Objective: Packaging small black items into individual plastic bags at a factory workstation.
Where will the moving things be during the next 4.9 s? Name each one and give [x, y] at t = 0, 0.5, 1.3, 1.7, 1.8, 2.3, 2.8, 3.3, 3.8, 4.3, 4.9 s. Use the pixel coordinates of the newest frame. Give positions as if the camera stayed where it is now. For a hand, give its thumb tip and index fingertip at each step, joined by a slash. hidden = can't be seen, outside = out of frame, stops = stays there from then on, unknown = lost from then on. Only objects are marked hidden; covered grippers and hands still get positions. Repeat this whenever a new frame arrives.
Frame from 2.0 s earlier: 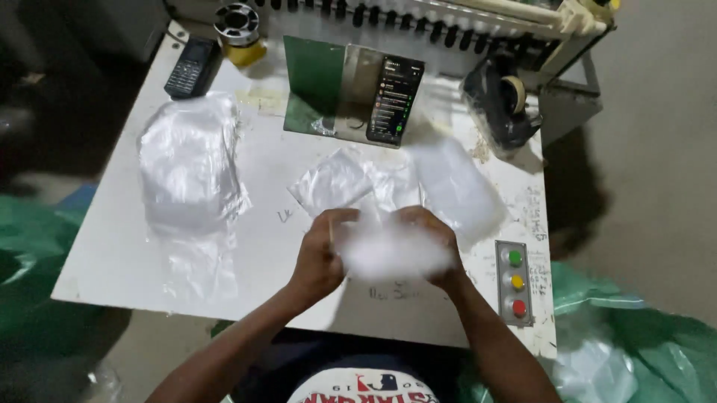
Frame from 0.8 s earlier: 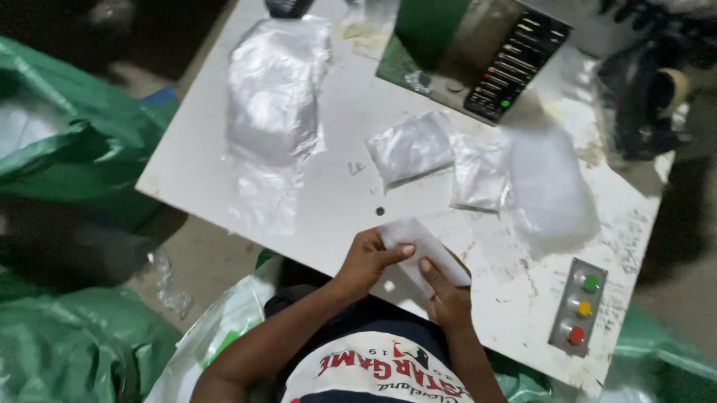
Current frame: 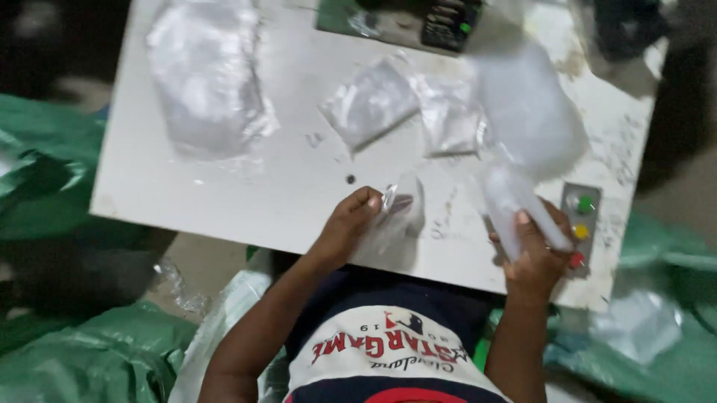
folded stack of plastic bags: [520, 210] [430, 242] [419, 225] [419, 180] [403, 184] [394, 214] [394, 200] [397, 236] [400, 259] [400, 205] [395, 164]
clear plastic bag: [394, 215] [407, 199] [420, 196] [408, 167] [397, 182] [395, 214] [397, 200] [397, 233] [400, 259] [401, 204] [396, 164]
left hand: [375, 199]/[381, 206] [383, 191]/[377, 189] [384, 203]/[403, 187] [430, 206]/[434, 199] [440, 225]/[441, 220] [401, 254]/[406, 216] [419, 229]/[422, 224] [388, 212]/[382, 190] [391, 232]/[386, 232] [372, 198]/[368, 197] [403, 187]/[398, 186]
right hand: [510, 206]/[528, 201] [434, 252]/[424, 236] [428, 226]/[414, 208] [438, 198]/[436, 186] [429, 199]/[425, 196] [439, 208]/[440, 201] [469, 210]/[472, 172] [423, 213]/[424, 195] [414, 233]/[418, 231] [638, 86]/[613, 67] [654, 72]/[645, 90]

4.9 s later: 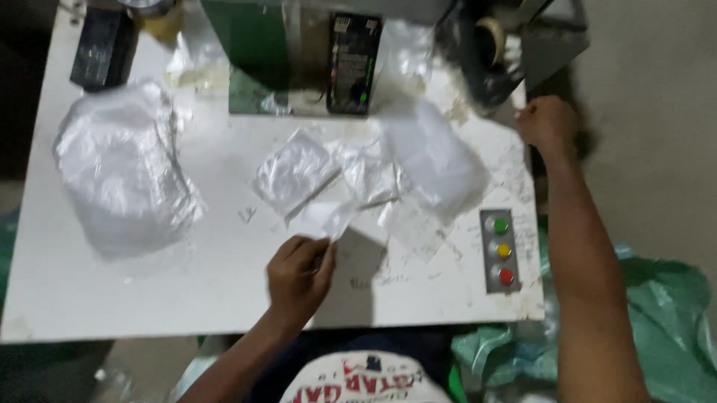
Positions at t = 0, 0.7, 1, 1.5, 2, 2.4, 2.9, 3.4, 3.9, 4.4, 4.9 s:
folded stack of plastic bags: [325, 224] [327, 220] [288, 162] stops
clear plastic bag: [325, 224] [327, 220] [288, 162] stops
stack of plastic bags: [435, 159] [435, 159] [424, 157] [435, 176] [389, 264] [346, 290] [320, 257] [318, 264] [354, 261] [401, 255] [359, 271]
clear plastic bag: hidden hidden hidden hidden hidden hidden hidden hidden [150, 243] [257, 246] [325, 267]
left hand: [333, 245]/[330, 245] [309, 217]/[313, 221] [260, 196]/[224, 173] [407, 249]/[406, 233] [355, 238]/[360, 248] [328, 277]/[328, 278] [305, 265]/[296, 242] [310, 264]/[306, 252] [131, 211]/[110, 212] [231, 233]/[240, 227] [278, 242]/[308, 253]
right hand: [520, 110]/[518, 124] [359, 242]/[365, 245] [427, 148]/[456, 114] [438, 180]/[452, 160] [391, 246]/[388, 239] [350, 273]/[342, 260] [329, 310]/[324, 259] [319, 280]/[325, 256] [356, 267]/[357, 246] [399, 256]/[408, 246] [373, 280]/[355, 268]

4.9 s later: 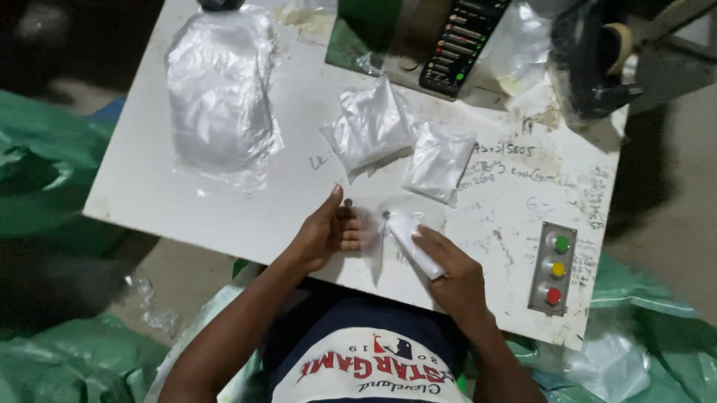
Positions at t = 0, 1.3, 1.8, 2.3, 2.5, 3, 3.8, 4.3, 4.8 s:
stack of plastic bags: [414, 244] [390, 183] [394, 194] [368, 214] [365, 209] [384, 262] [385, 284] [349, 211] [355, 204]
clear plastic bag: [379, 233] [385, 179] [394, 194] [368, 214] [365, 209] [384, 260] [385, 284] [349, 211] [355, 204]
left hand: [343, 196]/[365, 216] [414, 216]/[414, 208] [408, 251]/[410, 248] [375, 233]/[379, 203] [388, 236]/[389, 213] [363, 226]/[362, 217] [383, 264]/[377, 251] [337, 233]/[338, 218] [369, 231]/[367, 218]
right hand: [426, 257]/[414, 240] [409, 217]/[410, 212] [415, 216]/[405, 219] [383, 241]/[387, 209] [416, 223]/[405, 210] [427, 246]/[425, 228] [401, 271]/[406, 273] [655, 57]/[619, 83] [590, 161]/[586, 156]

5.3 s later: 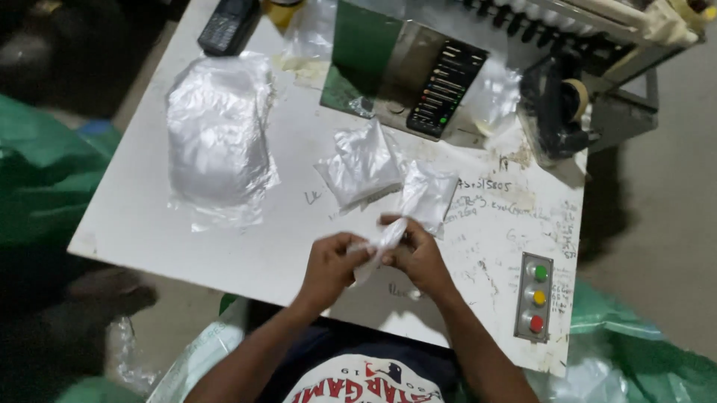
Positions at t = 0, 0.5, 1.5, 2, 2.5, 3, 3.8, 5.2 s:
stack of plastic bags: [379, 249] [353, 150] hidden hidden hidden hidden hidden hidden
clear plastic bag: [379, 249] [353, 150] hidden hidden hidden hidden hidden hidden
packet of folded bags: [345, 188] [345, 188] [386, 174] [380, 281] [388, 314] [376, 261] [381, 227] hidden
left hand: [375, 248]/[372, 252] [370, 160]/[353, 162] [370, 196]/[373, 167] [352, 259]/[350, 244] [371, 291]/[363, 289] [357, 261]/[352, 265] [384, 251]/[384, 246] [380, 197]/[375, 180]
right hand: [375, 253]/[384, 240] [366, 177]/[380, 147] [579, 340]/[597, 332] [384, 266]/[377, 251] [388, 289]/[391, 285] [534, 206]/[527, 191] [519, 199]/[514, 199] outside

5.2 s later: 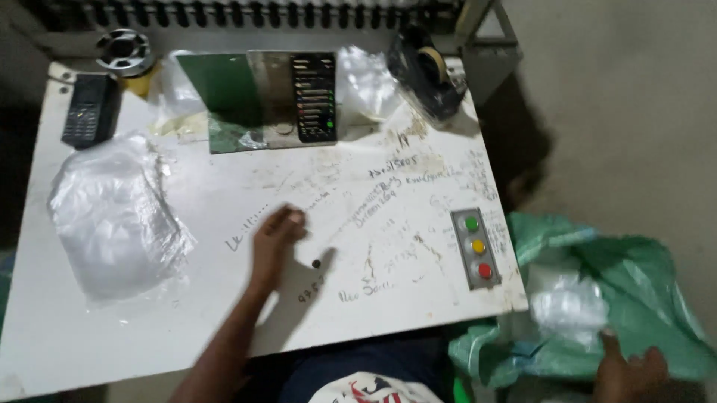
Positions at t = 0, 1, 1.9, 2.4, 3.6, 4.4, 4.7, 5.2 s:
stack of plastic bags: [179, 95] [221, 78] [282, 283] [324, 263] [305, 241] [329, 257] [358, 252] [446, 223]
stack of plastic bags: [365, 84] [334, 76] [421, 161] [413, 165] stops
clear plastic bag: hidden hidden hidden hidden hidden hidden [147, 259] [327, 243]
left hand: [293, 221]/[288, 206] [204, 117]/[200, 103] [258, 276]/[241, 280] [255, 206]/[282, 220] [290, 243]/[290, 231] [266, 248]/[256, 230] [128, 252]/[117, 256] [294, 235]/[306, 240]
right hand: [606, 328]/[611, 350] [346, 97]/[354, 94] [361, 162]/[369, 134] [360, 221]/[365, 241] [324, 292]/[328, 221] [322, 265]/[320, 240] [357, 259]/[358, 239] [440, 228]/[453, 211]

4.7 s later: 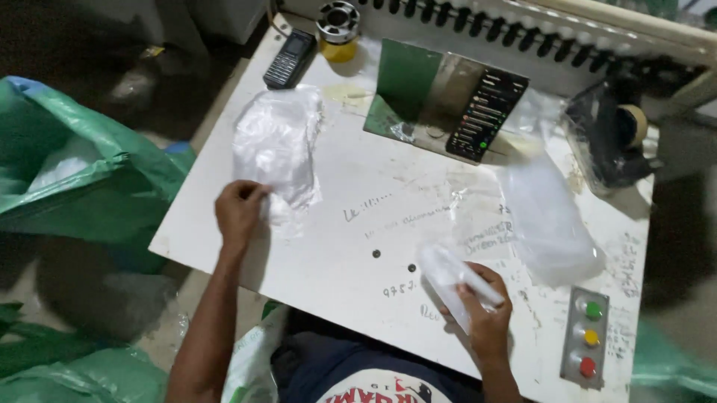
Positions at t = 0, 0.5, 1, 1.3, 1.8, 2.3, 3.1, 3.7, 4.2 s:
stack of plastic bags: [457, 282] [573, 299] [444, 286] [449, 294] [454, 298] [470, 274] [456, 256] [400, 236] [392, 225]
clear plastic bag: [280, 201] [444, 260] [402, 276] [393, 286] [432, 306] [459, 262] [448, 251] [400, 236] [392, 225]
left hand: [271, 190]/[261, 189] [409, 239]/[416, 248] [391, 253]/[387, 242] [374, 247]/[375, 249] [422, 280]/[418, 279] [428, 254]/[448, 241] [451, 280]/[452, 277] [389, 257]/[402, 237] [382, 235]/[383, 206]
right hand: [458, 290]/[466, 271] [562, 304]/[585, 292] [462, 308]/[446, 281] [476, 309]/[460, 278] [456, 312]/[458, 282] [478, 284]/[463, 262] [458, 271]/[455, 269] [416, 231]/[400, 234] [399, 233]/[396, 207]

